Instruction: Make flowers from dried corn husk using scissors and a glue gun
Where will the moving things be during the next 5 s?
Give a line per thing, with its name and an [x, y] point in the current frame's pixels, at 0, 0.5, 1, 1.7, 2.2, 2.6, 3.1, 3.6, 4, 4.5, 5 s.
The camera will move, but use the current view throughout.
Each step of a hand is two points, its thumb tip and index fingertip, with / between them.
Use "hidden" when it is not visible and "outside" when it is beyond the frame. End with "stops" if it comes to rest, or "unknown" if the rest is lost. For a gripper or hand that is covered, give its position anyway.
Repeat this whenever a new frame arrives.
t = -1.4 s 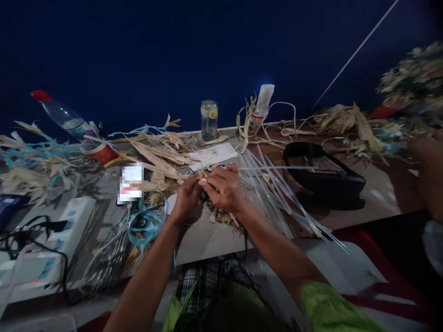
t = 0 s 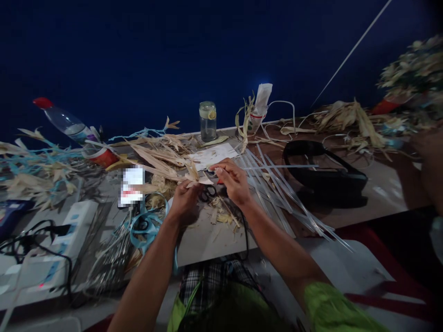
corn husk flower: [195, 176] [206, 183] [208, 184] [213, 191] [211, 190] [211, 193] [210, 190] [210, 196] [208, 191] [189, 172] [189, 171]
left hand: [199, 183]/[200, 190] [208, 191]/[207, 196] [209, 193]/[209, 194] [215, 198]/[214, 202] [210, 194]/[207, 200] [214, 197]/[211, 203] [211, 196]/[211, 199] [213, 198]/[210, 204] [210, 196]/[206, 203] [196, 179]/[200, 180] [193, 178]/[194, 181]
right hand: [218, 170]/[210, 171] [207, 174]/[210, 179] [209, 174]/[212, 178] [210, 179]/[211, 182] [207, 181]/[202, 177] [208, 182]/[206, 185] [214, 184]/[201, 185] [208, 190]/[205, 193] [206, 189]/[203, 189] [213, 171]/[213, 155] [202, 183]/[199, 172]

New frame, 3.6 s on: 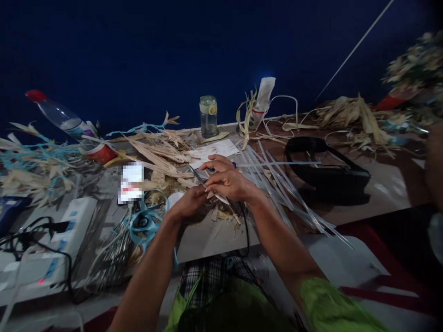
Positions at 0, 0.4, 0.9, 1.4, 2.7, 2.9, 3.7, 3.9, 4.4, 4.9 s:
corn husk flower: [211, 193] [209, 187] [189, 168] [190, 168] [194, 171] [195, 170] [193, 169] stops
left hand: [214, 195]/[210, 201] [211, 193]/[207, 200] [196, 176]/[200, 177] [194, 174]/[194, 177] [197, 176]/[198, 178] [199, 178]/[197, 180] stops
right hand: [209, 186]/[206, 190] [207, 186]/[204, 185] [214, 167]/[214, 151] [203, 180]/[200, 169] [204, 180]/[198, 172] [204, 181]/[198, 176] [205, 178]/[198, 173] [207, 178]/[200, 171] [207, 179]/[201, 176] [209, 177]/[204, 176]

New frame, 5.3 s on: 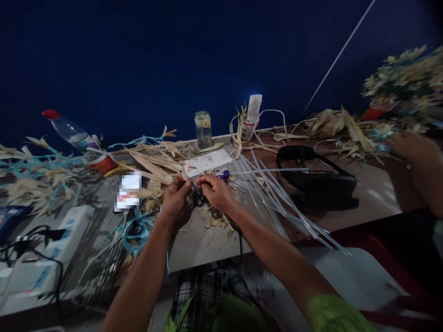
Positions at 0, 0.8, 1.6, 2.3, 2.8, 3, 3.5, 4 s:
corn husk flower: [187, 177] [191, 173] [151, 167] [200, 203] [142, 166] [131, 162] [135, 165] [164, 169]
light blue ribbon: [137, 233] [137, 233] [137, 233] [137, 233] [137, 233] [157, 234] [153, 231] [167, 205]
left hand: [191, 183]/[190, 182] [192, 183]/[193, 180] [159, 175]/[158, 176] [196, 212]/[200, 216] [155, 185]/[157, 185] [141, 174]/[141, 176] [140, 181]/[139, 178] [166, 181]/[165, 181]
right hand: [204, 186]/[196, 185] [195, 187]/[194, 189] [207, 174]/[203, 171] [188, 192]/[185, 188] unknown

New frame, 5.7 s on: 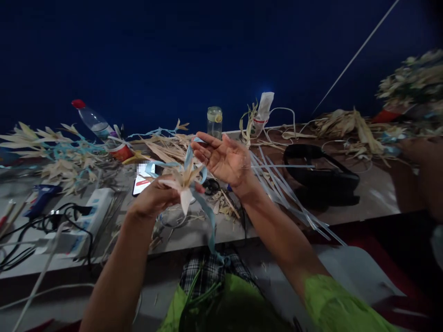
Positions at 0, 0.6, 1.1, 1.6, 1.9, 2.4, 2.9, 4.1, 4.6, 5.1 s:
corn husk flower: [184, 184] [146, 139] [113, 158] [184, 185] [142, 149] [150, 142] [157, 145] [159, 148] [168, 174] [151, 182]
light blue ribbon: [201, 192] [179, 200] [185, 157] [203, 190] [179, 191] [171, 185] [178, 173] [193, 174] [197, 180] [213, 193]
left hand: [182, 198]/[184, 198] [155, 159]/[157, 162] [122, 169]/[117, 169] [184, 202]/[181, 202] [163, 163]/[163, 165] [164, 155]/[163, 157] [168, 158]/[169, 159] [169, 164]/[170, 166] [172, 187]/[172, 189] [159, 198]/[156, 194]
right hand: [221, 132]/[200, 134] [200, 239]/[196, 240] [226, 130]/[218, 141] [203, 138]/[199, 145] [196, 166]/[189, 168] [177, 170]/[177, 163] [207, 152]/[204, 160] [204, 171]/[196, 175] [238, 143]/[234, 144] [226, 150]/[226, 153]

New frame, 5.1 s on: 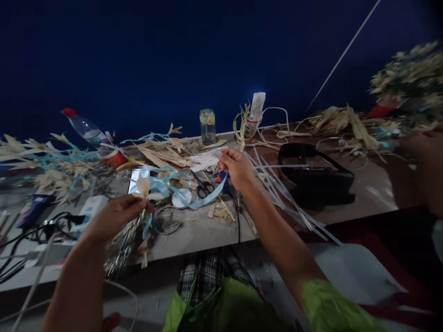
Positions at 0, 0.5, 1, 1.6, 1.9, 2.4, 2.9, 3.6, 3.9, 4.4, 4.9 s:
corn husk flower: [143, 189] [187, 164] [198, 172] [198, 168] [200, 168] [199, 167] [200, 168] [203, 167] [200, 170] [195, 170] [189, 168]
left hand: [151, 205]/[149, 201] [191, 173]/[191, 172] [198, 176]/[200, 176] [198, 175]/[197, 174] [198, 174]/[197, 172] [196, 176]/[195, 173] [197, 180]/[198, 177] [195, 176]/[198, 173] [199, 178]/[199, 175] [197, 176]/[194, 175] [192, 173]/[189, 174]
right hand: [218, 154]/[218, 157] [199, 171]/[199, 175] [202, 175]/[203, 175] [201, 173]/[203, 175] [201, 173]/[204, 177] [198, 173]/[202, 177] [196, 171]/[200, 180] [201, 171]/[205, 182] [199, 174]/[204, 183] [197, 174]/[202, 183] [207, 167]/[205, 166]

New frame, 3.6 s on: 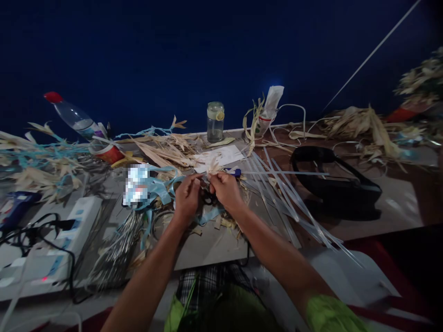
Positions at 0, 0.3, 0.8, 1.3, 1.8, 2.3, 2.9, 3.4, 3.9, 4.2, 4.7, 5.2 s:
corn husk flower: [210, 171] [206, 173] [200, 174] [193, 170] [190, 171] [191, 169] [188, 169] [185, 166] stops
blue hot glue gun: [235, 173] [235, 173] [235, 173] [233, 178] [231, 181] [231, 180] [243, 169] [238, 173] [229, 178] [224, 183] [220, 183] [218, 184]
left hand: [200, 181]/[203, 176] [204, 183]/[204, 179] [203, 181]/[199, 179] [197, 178]/[193, 177] [194, 178]/[190, 177] [194, 179]/[190, 177] [191, 178]/[188, 177] [189, 177]/[185, 176] stops
right hand: [207, 175]/[212, 188] [205, 178]/[210, 189] [203, 179]/[208, 189] [214, 171]/[211, 168] [232, 188]/[236, 185] [227, 188]/[235, 182] [239, 169]/[236, 167] [235, 179]/[220, 171] [216, 189]/[213, 186] [212, 192]/[212, 187] stops

